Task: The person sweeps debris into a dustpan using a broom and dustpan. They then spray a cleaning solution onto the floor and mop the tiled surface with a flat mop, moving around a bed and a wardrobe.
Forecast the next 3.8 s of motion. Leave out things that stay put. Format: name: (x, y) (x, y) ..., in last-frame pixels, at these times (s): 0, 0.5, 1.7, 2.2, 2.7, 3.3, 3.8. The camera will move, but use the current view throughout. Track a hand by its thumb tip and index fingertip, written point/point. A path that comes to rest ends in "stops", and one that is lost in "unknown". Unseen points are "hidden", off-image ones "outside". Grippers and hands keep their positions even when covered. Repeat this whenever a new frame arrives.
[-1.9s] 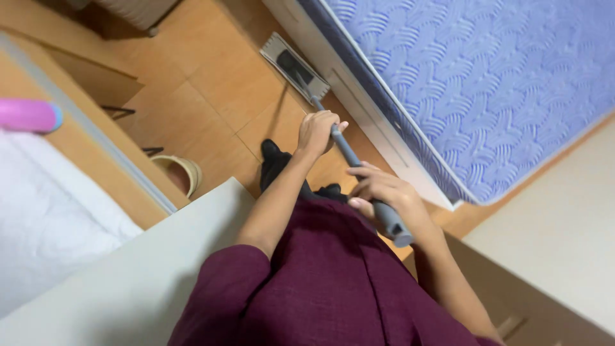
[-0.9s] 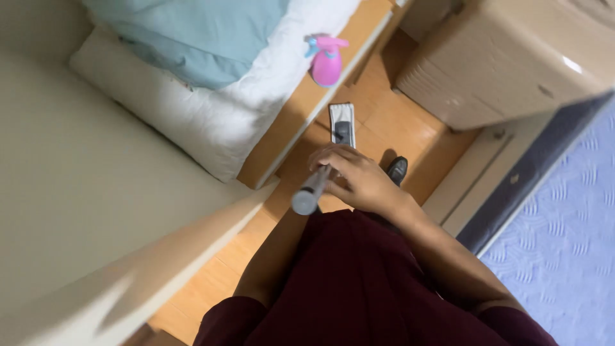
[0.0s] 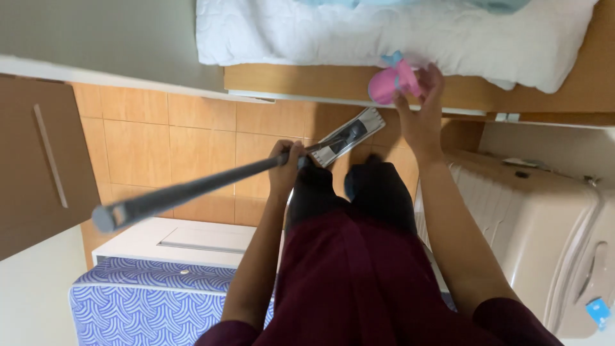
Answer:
flat mop with grey handle: (269, 163) (343, 145) (215, 333) (61, 321) (5, 342) outside (12, 329)
pink spray bottle: (392, 83) (404, 83) (194, 283) (63, 294) outside outside outside
brown panelled door: (40, 163) (40, 163) (40, 163) (40, 163) (40, 163) (40, 163) outside
left hand: (299, 144)/(298, 150) (351, 125)/(351, 129) (195, 314)/(203, 313) (54, 310)/(54, 310) outside outside outside
right hand: (395, 96)/(431, 65) (396, 84)/(401, 55) (189, 292)/(159, 294) (58, 305)/(21, 322) outside outside outside

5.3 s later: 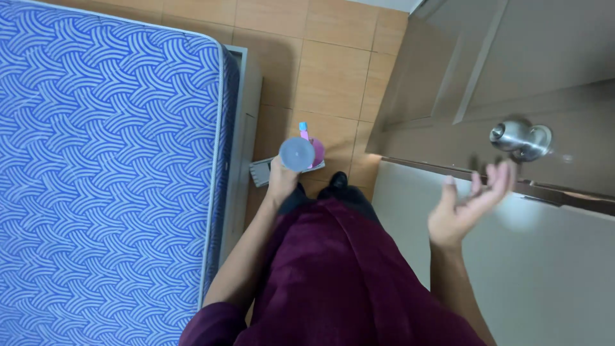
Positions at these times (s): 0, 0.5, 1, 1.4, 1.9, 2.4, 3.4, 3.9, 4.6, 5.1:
flat mop with grey handle: (294, 159) (336, 179) (350, 185) (348, 187) (333, 204) (340, 196) (339, 197) (333, 197) (288, 212) (248, 204)
pink spray bottle: (312, 145) (366, 166) (378, 181) (370, 180) (374, 189) (384, 187) (388, 187) (378, 185) (328, 180) (271, 173)
left hand: (306, 163)/(307, 152) (339, 180)/(343, 160) (358, 185)/(364, 167) (358, 179)/(357, 164) (345, 185)/(345, 181) (351, 181)/(353, 176) (348, 180)/(353, 172) (343, 181)/(346, 175) (300, 192)/(303, 188) (263, 185)/(267, 181)
right hand: (458, 177)/(515, 171) (479, 170)/(547, 157) (345, 185)/(361, 149) (338, 176)/(370, 141) (366, 155)/(365, 155) (374, 151)/(375, 153) (361, 151)/(360, 150) (357, 142)/(358, 141) (323, 137)/(325, 132) (294, 125)/(299, 122)

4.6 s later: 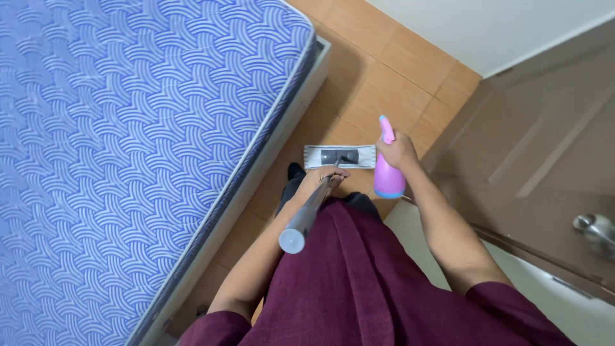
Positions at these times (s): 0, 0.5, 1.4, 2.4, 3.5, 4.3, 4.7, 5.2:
flat mop with grey handle: (322, 190) (288, 168) (249, 184) (282, 109) (282, 102) (390, 177) (423, 170) (446, 126)
pink spray bottle: (388, 169) (374, 151) (225, 82) (231, 120) (202, 98) (202, 91) stops
left hand: (343, 177)/(346, 175) (311, 157)/(315, 156) (259, 169)/(264, 168) (199, 126)/(200, 143) (198, 96)/(170, 91) (390, 183)/(390, 179) (414, 188)/(417, 183) (412, 176)/(428, 171)
right hand: (379, 140)/(382, 137) (358, 119)/(362, 118) (210, 75)/(217, 69) (302, 92)/(311, 107) (292, 104)/(293, 104) (432, 233)/(403, 210) (414, 253)/(426, 246) (415, 203)/(429, 195)

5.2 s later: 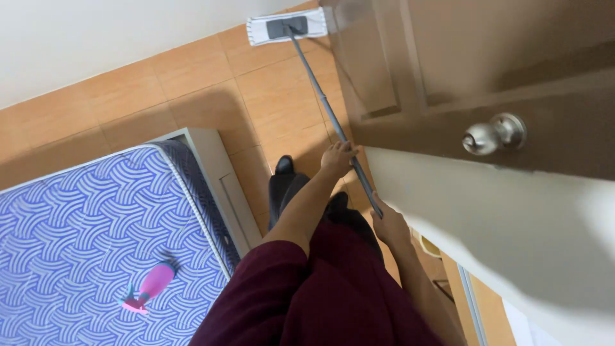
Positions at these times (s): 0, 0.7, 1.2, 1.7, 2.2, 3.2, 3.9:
flat mop with grey handle: (332, 117) (339, 120) (332, 121) (385, 161) (373, 152) (352, 165) (253, 131)
left hand: (353, 168)/(359, 151) (364, 175)/(366, 153) (353, 177)/(357, 160) (413, 215)/(421, 197) (389, 204)/(393, 185) outside (258, 249)/(277, 243)
right hand: (372, 212)/(375, 191) (382, 205)/(380, 187) (371, 216)/(372, 196) (456, 275)/(460, 251) (412, 247)/(412, 231) (394, 229)/(387, 207) (331, 189)/(327, 171)

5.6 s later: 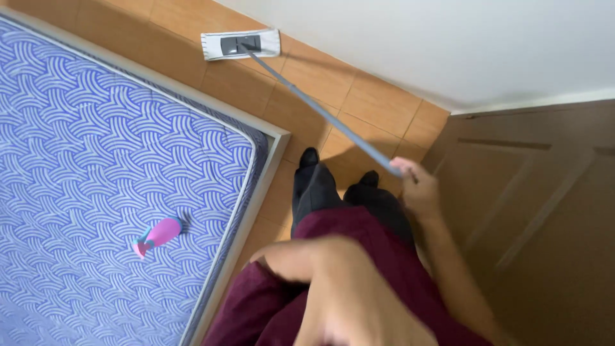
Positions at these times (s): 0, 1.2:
flat mop with grey handle: (317, 108) (434, 148)
left hand: (265, 308)/outside (452, 183)/(453, 175)
right hand: (408, 162)/(401, 158) outside

